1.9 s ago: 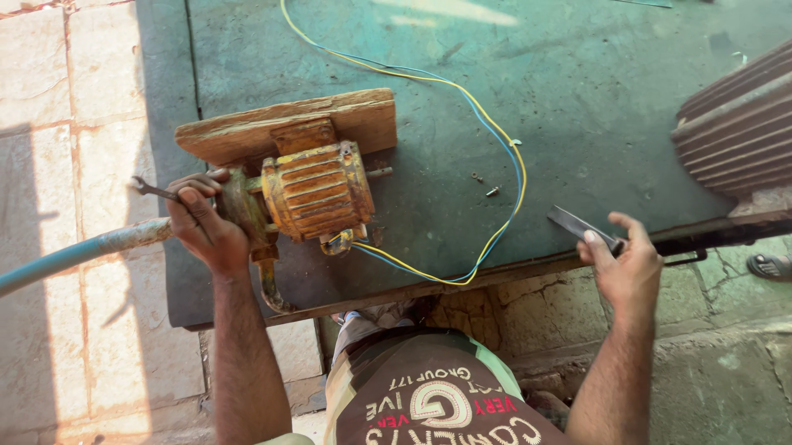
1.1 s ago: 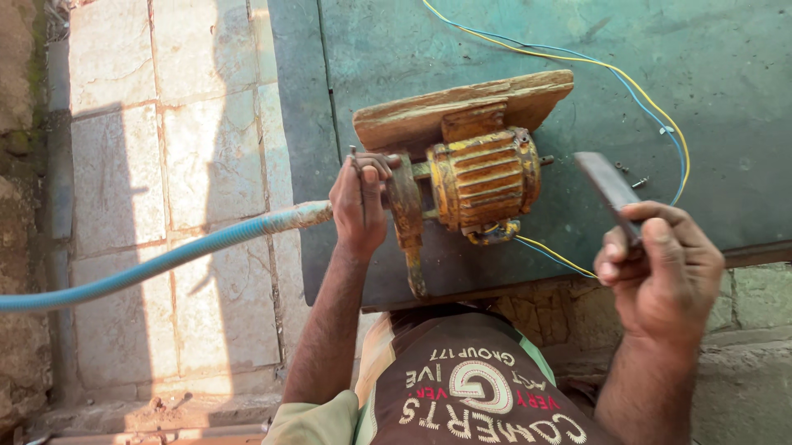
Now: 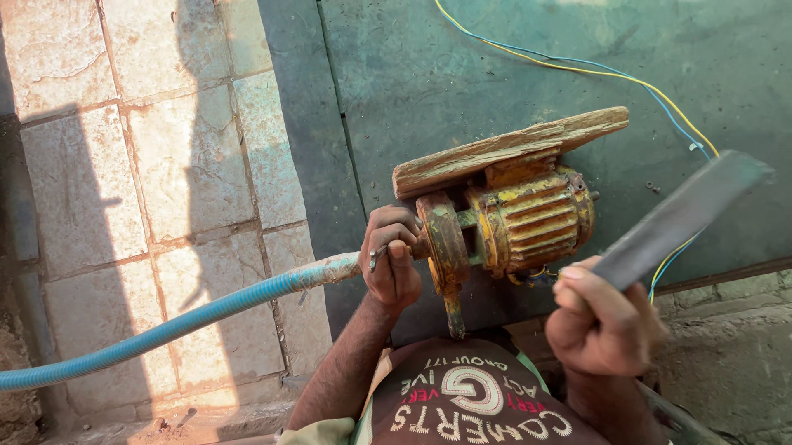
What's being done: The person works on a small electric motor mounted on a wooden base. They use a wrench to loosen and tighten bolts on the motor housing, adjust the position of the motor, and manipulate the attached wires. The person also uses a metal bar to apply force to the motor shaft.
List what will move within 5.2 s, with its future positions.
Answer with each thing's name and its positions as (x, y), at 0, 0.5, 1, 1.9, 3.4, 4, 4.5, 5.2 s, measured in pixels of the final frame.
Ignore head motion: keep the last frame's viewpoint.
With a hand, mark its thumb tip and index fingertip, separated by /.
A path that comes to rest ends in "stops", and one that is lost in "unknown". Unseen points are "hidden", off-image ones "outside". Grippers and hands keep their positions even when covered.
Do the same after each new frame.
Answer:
small steel wrench: (380, 252) (376, 256) (375, 257) (371, 268) (369, 228) (388, 218) (385, 218) (387, 226)
flat metal bar: (668, 226) (604, 218) (575, 212) (489, 241) (680, 242) (667, 225) (564, 227) (677, 243)
left hand: (396, 241)/(408, 236) (394, 244)/(407, 237) (394, 244)/(407, 238) (394, 250)/(406, 242) (379, 225)/(382, 231) (392, 219)/(389, 223) stops
right hand: (558, 287)/(562, 267) (562, 286)/(559, 269) (564, 267)/(555, 256) (514, 276)/(495, 279) (574, 290)/(572, 273) (614, 301)/(607, 278) (579, 290)/(566, 282) (559, 282)/(558, 268)

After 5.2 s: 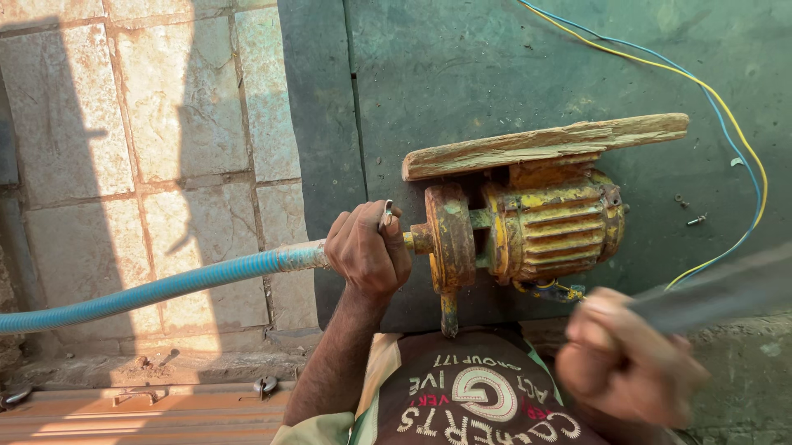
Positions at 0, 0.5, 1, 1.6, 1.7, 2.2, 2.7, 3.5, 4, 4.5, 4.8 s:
rusty yellow pump motor on wooden base: (536, 220) (537, 218) (534, 214) (535, 213) (534, 217) (533, 218) (539, 224) (554, 264) (551, 256) (536, 251) (536, 251)
small steel wrench: (385, 218) (384, 222) (383, 219) (381, 219) (381, 219) (379, 220) (359, 232) (449, 249) (507, 312) (514, 283) (524, 280)
flat metal bar: (718, 294) (740, 306) (741, 273) (749, 312) (506, 232) (645, 250) (680, 258) (654, 254) (662, 254) stops
left hand: (391, 212)/(389, 207) (392, 215)/(388, 209) (390, 216)/(388, 210) (389, 214)/(388, 209) (389, 214)/(388, 210) (387, 217)/(387, 211) (378, 225)/(381, 227) (460, 275)/(466, 284) (474, 297)/(495, 322) (479, 300)/(488, 279) (487, 309)/(492, 278)
right hand: (571, 314)/(570, 294) (614, 329)/(606, 303) (624, 330)/(628, 307) (599, 318)/(602, 296) (510, 287)/(502, 284) (538, 300)/(526, 293) (712, 355)/(674, 331) (642, 250)/(653, 232) (517, 278)/(516, 262) (541, 279)/(542, 266) (551, 279)/(554, 257)

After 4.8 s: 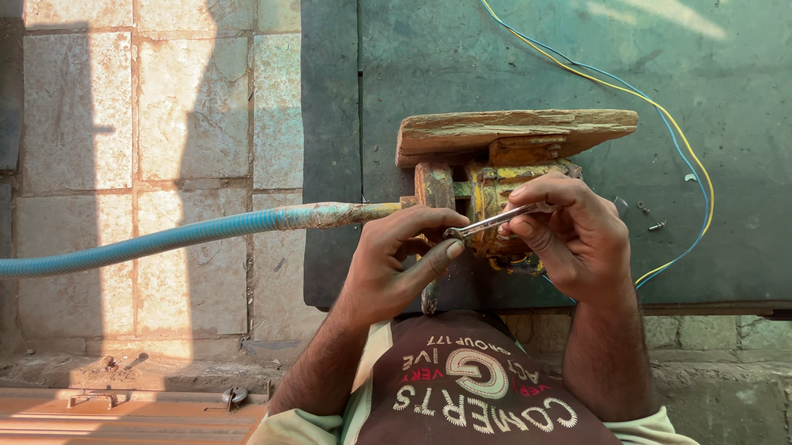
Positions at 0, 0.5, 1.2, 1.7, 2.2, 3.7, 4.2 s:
rusty yellow pump motor on wooden base: (505, 193) (505, 193) (498, 192) (500, 191) (503, 185) (513, 168) (516, 175)
small steel wrench: (493, 221) (494, 163) (466, 166) hidden hidden (452, 210) (454, 214)
left hand: (459, 248)/(465, 221) (405, 189)/(401, 168) (464, 209)/(454, 148) (474, 202)/(467, 146) (477, 218)/(474, 163) (458, 202)/(473, 185) (447, 221)/(471, 201)
right hand: (517, 220)/(519, 200) (497, 157)/(502, 148) (471, 158)/(474, 148) (471, 157)/(473, 149) (461, 175)/(465, 166) (459, 206)/(465, 188) (454, 234)/(461, 219)

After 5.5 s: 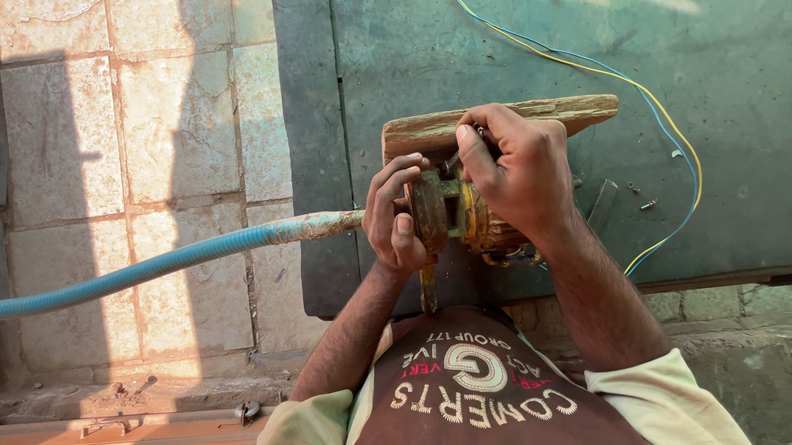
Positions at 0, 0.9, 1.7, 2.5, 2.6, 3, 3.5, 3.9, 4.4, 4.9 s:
rusty yellow pump motor on wooden base: (494, 195) (489, 194) (491, 191) (487, 178) (490, 177) (492, 184) (485, 187) (486, 181) (496, 177) (492, 187)
small steel wrench: (463, 150) (449, 145) hidden (440, 206) (444, 211) (483, 191) (456, 161) (453, 174) (469, 200) (466, 163)
left hand: (400, 212)/(413, 169) (403, 209)/(416, 169) (429, 203)/(446, 149) (420, 223)/(453, 207) (410, 224)/(449, 194) (397, 215)/(420, 165) (400, 212)/(414, 167) stops
right hand: (464, 125)/(462, 130) (445, 120)/(440, 133) (445, 141)/(459, 156) (441, 225)/(461, 246) (443, 225)/(462, 250) (497, 193)/(516, 216) (462, 148)/(486, 158) (456, 176)/(483, 199) (471, 215)/(498, 243) (474, 154)/(491, 167)

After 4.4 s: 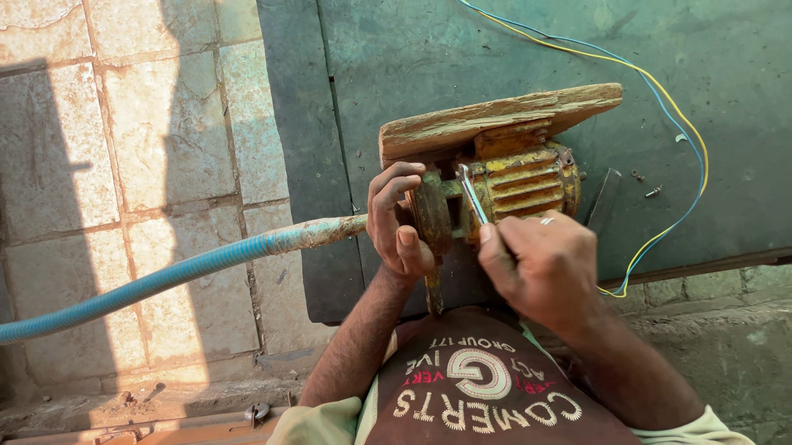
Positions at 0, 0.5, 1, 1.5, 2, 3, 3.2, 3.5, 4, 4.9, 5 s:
rusty yellow pump motor on wooden base: (504, 180) (499, 192) (505, 183) (506, 180) (513, 177) (514, 189) (511, 178) (515, 175) (520, 191) (510, 189) (510, 189)
small steel wrench: (476, 205) (471, 166) (457, 138) (479, 155) (458, 203) (459, 153) (462, 165) (459, 200) (505, 183) (461, 140) (462, 134)
left hand: (403, 224)/(414, 176) (407, 223)/(416, 178) (408, 223)/(415, 180) (411, 223)/(415, 183) (408, 223)/(411, 182) (408, 221)/(412, 180) (406, 218)/(409, 179) (412, 219)/(414, 180) (417, 218)/(404, 171) (418, 202)/(399, 162) (419, 202)/(400, 162)
right hand: (479, 221)/(508, 247) (478, 156)/(496, 168) (459, 108)/(482, 130) (461, 146)/(490, 164) (460, 225)/(486, 254) (457, 139)/(491, 163) (466, 153)/(499, 187) (456, 229)/(482, 254) (514, 183)/(514, 170) (462, 113)/(463, 126) (460, 110)/(462, 124)

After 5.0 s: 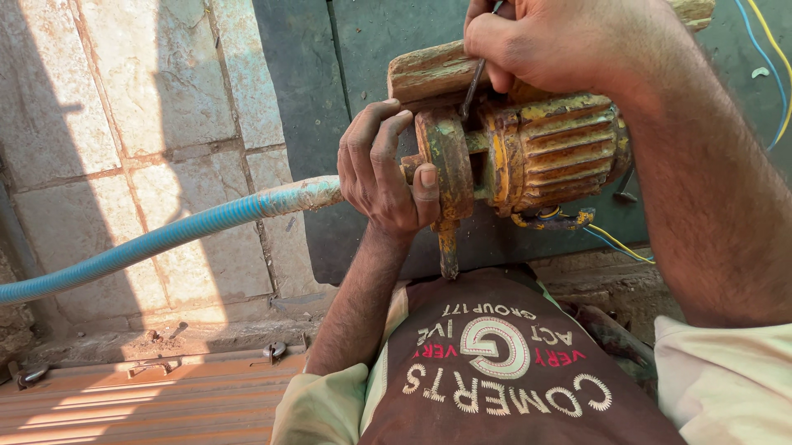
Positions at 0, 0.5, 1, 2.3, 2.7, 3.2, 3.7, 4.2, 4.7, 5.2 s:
small steel wrench: (478, 72) (488, 99) (479, 146) (496, 78) (491, 89) (482, 97) (479, 101) (479, 111) (473, 79) (481, 86)
left hand: (424, 163)/(401, 112) (420, 165)/(402, 116) (416, 163)/(394, 108) (368, 101)/(327, 84) (377, 98)/(338, 81) (383, 100)/(346, 82) (385, 102)/(352, 87) (383, 104)/(350, 91) stops
right hand: (476, 40)/(478, 59) (487, 68)/(490, 44) (480, 162)/(500, 177) (509, 28)/(516, 40) (492, 50)/(498, 53) (465, 67)/(481, 58) (468, 79)/(481, 62) (468, 87)/(484, 72) (485, 51)/(489, 55) (489, 48)/(494, 57)

